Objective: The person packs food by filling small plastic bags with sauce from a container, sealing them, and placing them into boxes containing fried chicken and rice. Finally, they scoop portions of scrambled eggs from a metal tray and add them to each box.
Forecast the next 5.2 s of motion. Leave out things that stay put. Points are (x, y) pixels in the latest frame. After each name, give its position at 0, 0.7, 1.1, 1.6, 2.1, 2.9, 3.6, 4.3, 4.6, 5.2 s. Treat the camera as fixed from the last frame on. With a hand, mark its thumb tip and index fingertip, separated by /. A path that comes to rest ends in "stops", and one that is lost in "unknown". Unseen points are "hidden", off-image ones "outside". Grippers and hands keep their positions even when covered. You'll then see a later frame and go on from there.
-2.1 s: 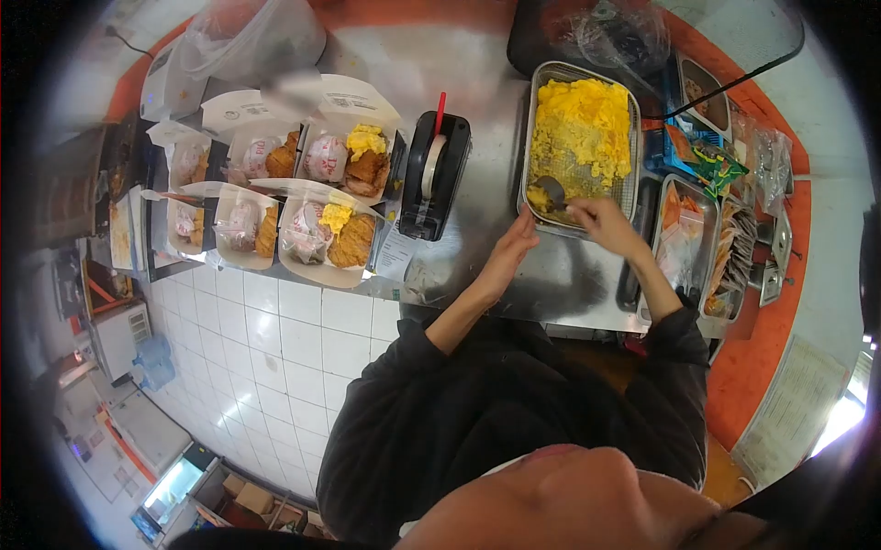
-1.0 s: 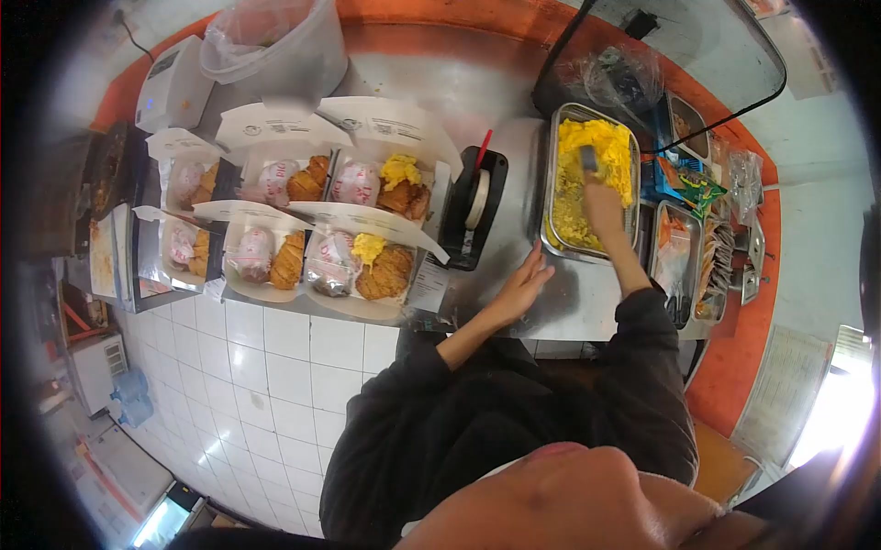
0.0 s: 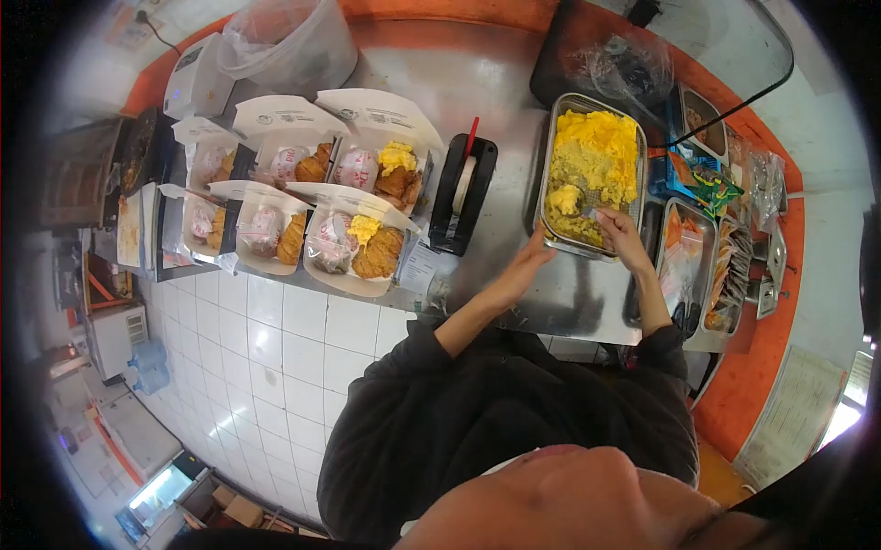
metal serving scoop: (581, 208) (328, 127) (301, 128) (577, 151) (582, 172) (594, 194) (272, 213) (584, 202) (582, 151) (567, 218)
left hand: (554, 246)/(538, 221) (372, 257)/(352, 215) (368, 261)/(353, 219) (505, 269)/(514, 241) (566, 245)/(548, 215) (551, 265)/(544, 241) (342, 313)/(367, 298) (507, 266)/(522, 257) (557, 248)/(544, 220) (556, 241)/(545, 221)
right hand: (599, 211)/(587, 209) (347, 131)/(341, 135) (322, 144)/(312, 132) (593, 166)/(588, 164) (582, 197)/(583, 188) (607, 209)/(597, 203) (295, 222)/(281, 207) (595, 209)/(593, 203) (587, 178)/(588, 161) (584, 221)/(580, 220)

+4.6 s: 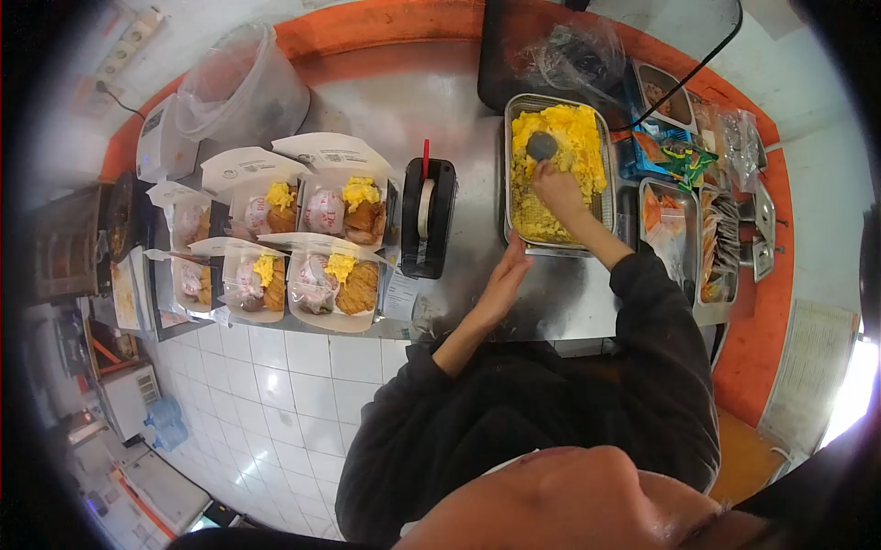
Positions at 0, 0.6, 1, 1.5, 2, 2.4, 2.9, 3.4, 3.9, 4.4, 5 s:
metal serving scoop: (542, 150) (537, 222) (551, 180) (180, 219) (165, 199) (437, 167) (554, 152) (553, 145) (532, 221) (549, 160) (531, 222)
left hand: (529, 255)/(513, 228) (526, 249)/(515, 229) (506, 267)/(517, 251) (336, 339)/(364, 330) (295, 333)/(319, 329) (406, 320)/(419, 334) (532, 255)/(511, 221) (528, 257)/(509, 229) (535, 259)/(511, 230) (513, 263)/(499, 236) (513, 252)/(505, 228)
right hand: (552, 176)/(550, 159) (554, 221)/(551, 221) (568, 190)/(557, 191) (189, 213)/(190, 225) (177, 199)/(178, 200) (465, 181)/(453, 186) (556, 180)/(562, 168) (553, 159)/(556, 159) (553, 240)/(542, 229) (562, 162)/(554, 163) (549, 230)/(543, 223)

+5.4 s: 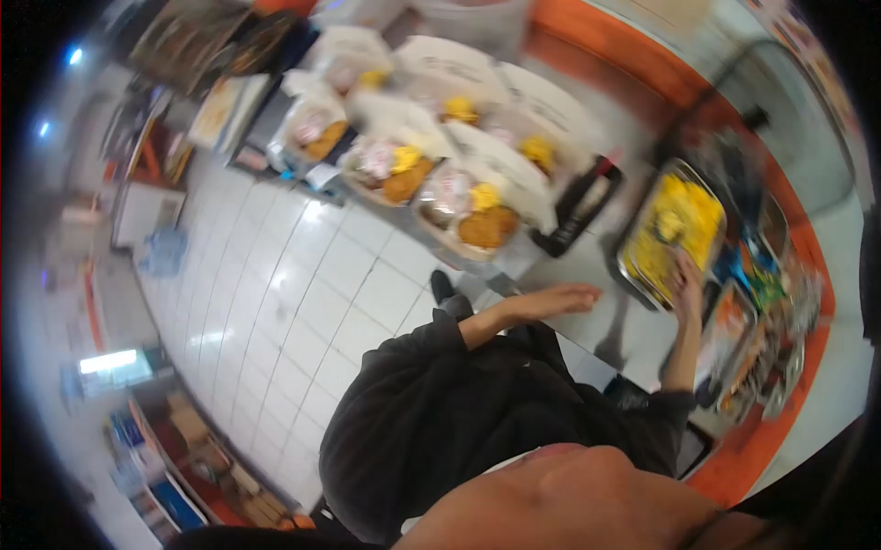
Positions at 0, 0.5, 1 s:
metal serving scoop: (672, 232) (661, 199) (653, 259)
left hand: (590, 298)/(601, 289) (399, 240)/(420, 249) (536, 269)/(551, 278)
right hand: (683, 250)/(672, 242) (671, 225)/(661, 211) (657, 280)/(656, 269)

